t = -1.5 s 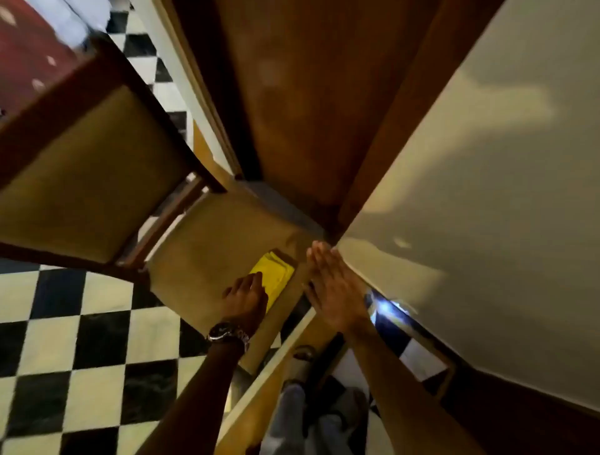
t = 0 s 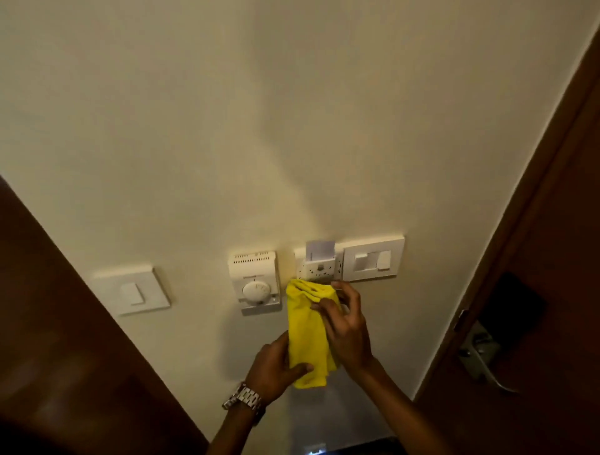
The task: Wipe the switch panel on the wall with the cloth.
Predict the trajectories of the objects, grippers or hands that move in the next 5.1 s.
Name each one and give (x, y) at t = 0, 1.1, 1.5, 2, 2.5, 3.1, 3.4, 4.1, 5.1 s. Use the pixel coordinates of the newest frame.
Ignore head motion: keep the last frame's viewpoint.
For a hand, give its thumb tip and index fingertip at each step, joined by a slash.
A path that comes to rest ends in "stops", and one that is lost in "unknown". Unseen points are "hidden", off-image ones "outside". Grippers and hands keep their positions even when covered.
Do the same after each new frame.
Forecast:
yellow cloth: (309, 333) (306, 282) (306, 286) (305, 281) (303, 275) (303, 274) (307, 294) (315, 284) (324, 280)
left hand: (314, 365)/(299, 327) (290, 103)/(261, 32) (280, 124)/(252, 66) (279, 123)/(252, 66) (279, 120)/(249, 63) (276, 134)/(252, 79) stops
right hand: (304, 321)/(310, 301) (294, 295)/(316, 270) (293, 301)/(314, 275) (287, 296)/(310, 270) (291, 289)/(310, 264) (285, 290)/(303, 266) (297, 309)/(316, 281) (304, 294)/(324, 271) (309, 286)/(338, 260)

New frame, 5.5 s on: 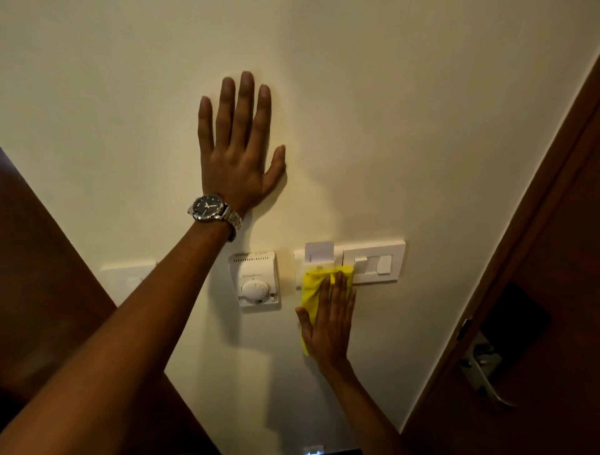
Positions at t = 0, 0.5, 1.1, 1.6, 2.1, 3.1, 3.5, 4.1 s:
yellow cloth: (320, 293) (319, 284) (317, 292) (309, 297) (308, 296) (305, 292) stops
right hand: (303, 301)/(333, 277) (301, 296)/(330, 266) (296, 308)/(328, 280) (289, 309)/(313, 290) (290, 311)/(316, 284) (281, 304)/(306, 273) (283, 299)/(305, 270) (283, 297)/(307, 273)

